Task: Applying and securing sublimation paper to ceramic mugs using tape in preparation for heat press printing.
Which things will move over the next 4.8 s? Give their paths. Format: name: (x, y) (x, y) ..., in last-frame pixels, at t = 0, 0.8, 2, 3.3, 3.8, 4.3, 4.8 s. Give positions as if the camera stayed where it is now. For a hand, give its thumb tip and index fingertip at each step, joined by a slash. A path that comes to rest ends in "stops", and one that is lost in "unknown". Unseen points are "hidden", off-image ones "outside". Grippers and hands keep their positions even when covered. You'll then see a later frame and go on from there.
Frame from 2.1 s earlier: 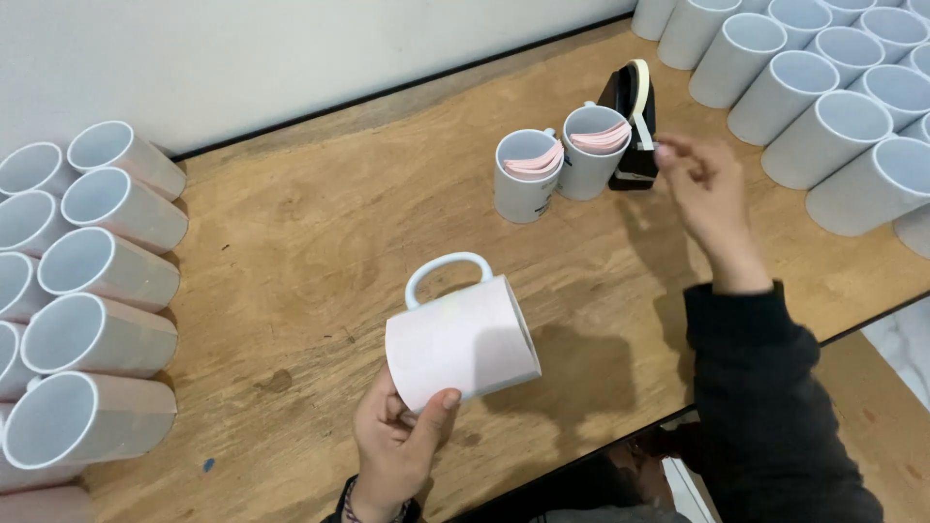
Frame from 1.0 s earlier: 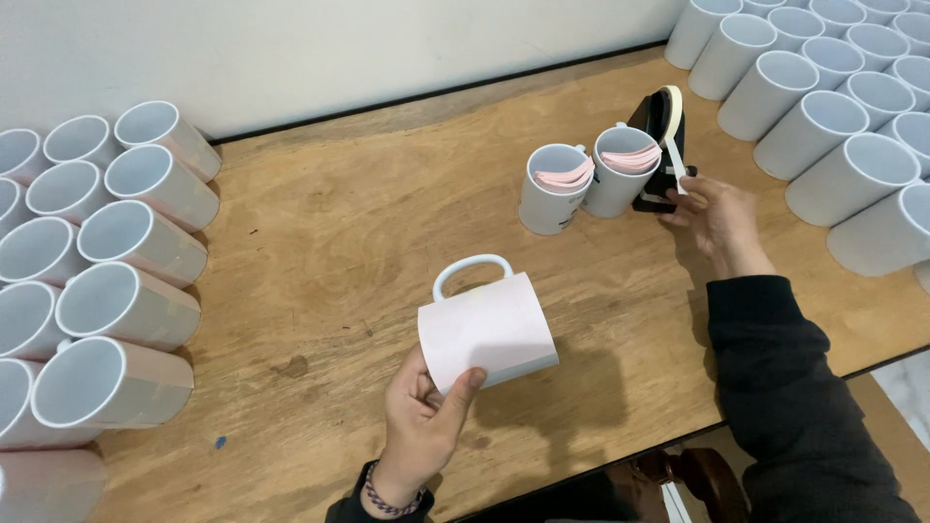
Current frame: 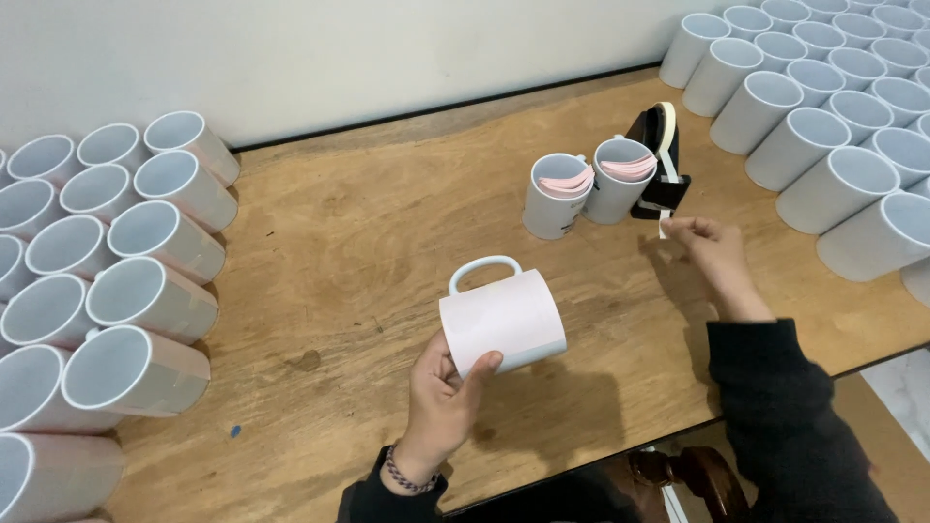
white ceramic mug: (503, 323) (498, 320) (505, 326) (479, 332) (487, 340) stops
small piece of tape: (664, 224) (520, 361) (518, 359) hidden hidden hidden hidden
left hand: (496, 355)/(483, 312) (505, 361)/(493, 323) (503, 360)/(491, 316) (414, 326)/(456, 294) (405, 342)/(468, 311) (411, 346)/(474, 310) (411, 352)/(479, 315)
right hand: (662, 221)/(662, 227) (524, 358)/(520, 362) (523, 377)/(562, 355) (572, 251)/(580, 199) (613, 210)/(617, 128) (632, 149)/(631, 156) (628, 147)/(625, 143)

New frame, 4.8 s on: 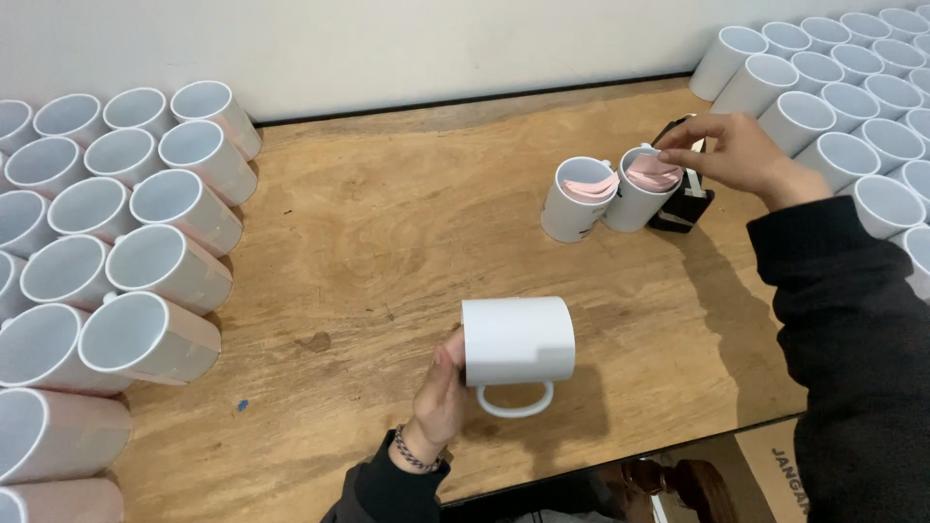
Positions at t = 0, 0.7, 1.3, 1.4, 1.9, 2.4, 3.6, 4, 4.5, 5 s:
left hand: (436, 345)/(504, 314) (439, 345)/(504, 313) (439, 347)/(503, 310) (440, 348)/(505, 311) (440, 348)/(508, 310) (443, 347)/(508, 312) (442, 353)/(518, 318) stops
right hand: (662, 157)/(659, 152) (660, 167)/(642, 166) (663, 169)/(657, 157) (676, 151)/(665, 145) (671, 171)/(658, 168) (673, 177)/(659, 172) (640, 172)/(638, 170) (641, 166)/(635, 167) (648, 165)/(640, 170) (652, 145)/(645, 142)

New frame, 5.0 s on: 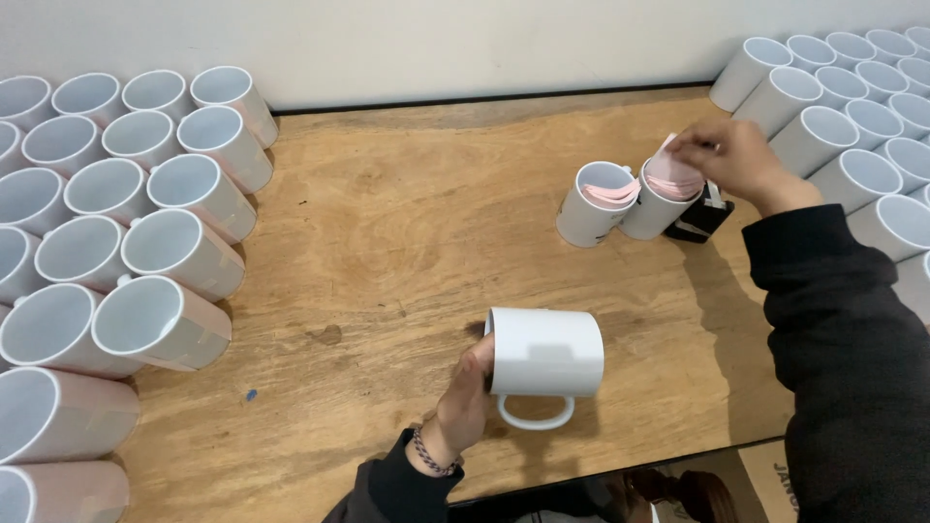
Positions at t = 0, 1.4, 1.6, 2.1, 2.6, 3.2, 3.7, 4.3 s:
pink sublimation paper sheet: (671, 163) (534, 342) (545, 353) (538, 352) (538, 357) (536, 356) stops
left hand: (466, 353)/(543, 323) (521, 352)/(531, 325) (524, 359)/(534, 333) (520, 350)/(528, 323) (514, 345)/(524, 334) (513, 343)/(524, 327) (515, 339)/(520, 325) (514, 342)/(524, 332)
right hand: (675, 154)/(669, 151) (545, 385)/(531, 320) (562, 390)/(532, 330) (562, 392)/(566, 325) (560, 396)/(565, 330) (558, 397)/(567, 331) (560, 392)/(562, 326) (749, 201)/(744, 197)

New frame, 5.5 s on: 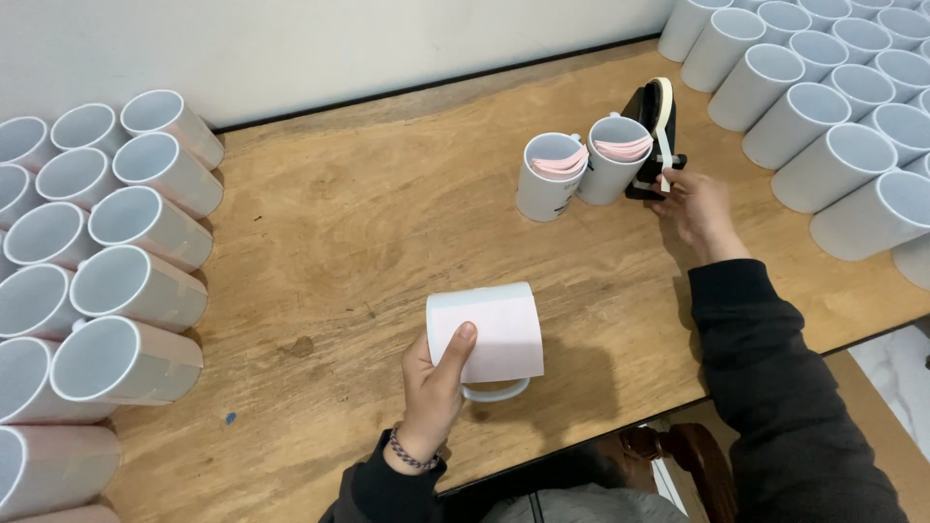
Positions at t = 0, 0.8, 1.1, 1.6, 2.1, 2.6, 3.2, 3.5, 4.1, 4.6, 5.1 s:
white ceramic mug: (484, 334) (485, 334) (487, 338) (486, 339) (485, 337) (485, 338) (487, 344) (492, 342) (515, 362) stops
pink sublimation paper sheet: (487, 341) (488, 341) (489, 343) (488, 344) (487, 344) (487, 345) (490, 352) (497, 357) (523, 384) (514, 389) (514, 389)
small piece of tape: hidden hidden hidden hidden hidden (657, 157) (652, 215) (609, 287) (531, 335) hidden hidden
left hand: (466, 331)/(477, 317) (470, 331)/(480, 314) (470, 333)/(483, 318) (469, 332)/(485, 319) (466, 332)/(482, 320) (467, 333)/(483, 322) (472, 341)/(487, 332) (483, 354)/(479, 387) (518, 383)/(506, 404) (523, 391)/(511, 414) (518, 392)/(523, 403)
right hand: (668, 168)/(671, 175) (678, 152)/(675, 148) (668, 171)/(715, 141) (677, 151)/(697, 142) (671, 162)/(665, 157) (669, 165)/(664, 157) (660, 205)/(689, 184) (624, 290)/(649, 232) (559, 359)/(544, 362) (539, 380)/(534, 384) (545, 363)/(554, 379)

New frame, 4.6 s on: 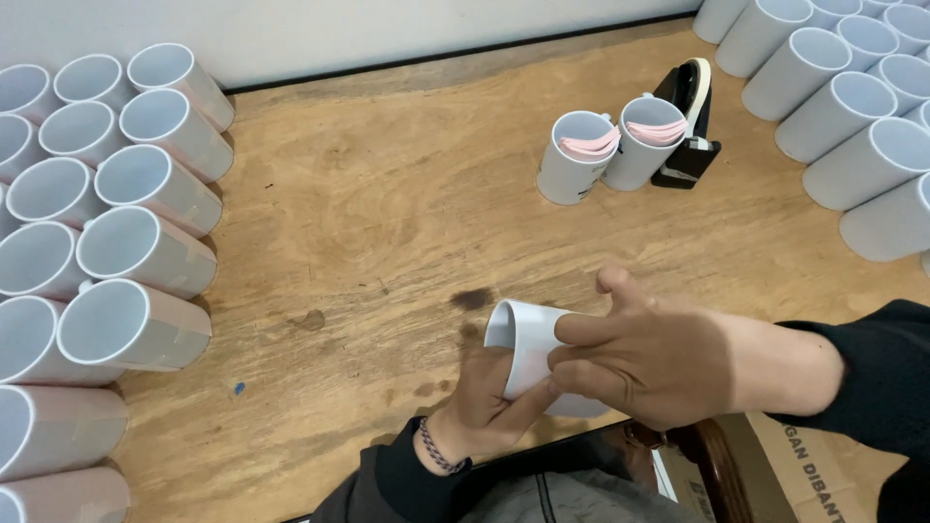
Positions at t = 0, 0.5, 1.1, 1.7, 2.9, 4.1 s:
white ceramic mug: (548, 357) (545, 357) (545, 348) (547, 350) (545, 331) (520, 302)
pink sublimation paper sheet: (545, 378) (546, 377) (551, 378) (553, 385) (546, 340) (518, 296)
left hand: (555, 380)/(539, 403) (553, 382)/(554, 393) (548, 380)/(522, 399) (557, 390)/(561, 383) (528, 332)/(531, 307) (504, 337)/(496, 312)
right hand: (579, 371)/(569, 374) (584, 353)/(588, 369) (599, 363)/(594, 357) (563, 363)/(569, 358) (575, 383)/(601, 283) (730, 109)/(724, 144)

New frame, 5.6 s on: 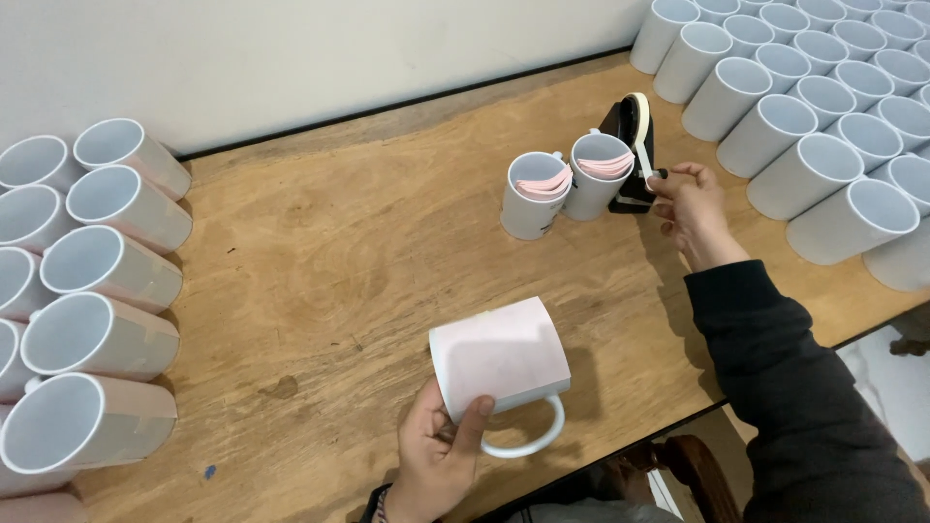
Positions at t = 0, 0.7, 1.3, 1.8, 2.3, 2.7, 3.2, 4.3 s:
white ceramic mug: (500, 360) (498, 360) (485, 353) (487, 349) (488, 353) (488, 360) (519, 399) (473, 476)
pink sublimation paper sheet: (498, 354) (498, 354) (485, 347) (493, 351) (497, 360) (491, 364) (518, 410) (468, 484)
small piece of tape: (648, 177) (649, 183) (633, 219) (521, 393) (525, 399) hidden hidden hidden
left hand: (487, 403)/(486, 368) (486, 401)/(489, 377) (476, 397)/(473, 358) (489, 404)/(477, 390) (495, 412)/(485, 384) (484, 421)/(479, 407) (498, 463)/(492, 437) (427, 512)/(422, 503)
right hand: (653, 184)/(678, 172) (650, 181)/(662, 151) (640, 220)/(689, 192) (532, 395)/(537, 381) (530, 392)/(595, 369) (525, 406)/(577, 416) (536, 472)/(561, 448) (556, 492)/(477, 474)

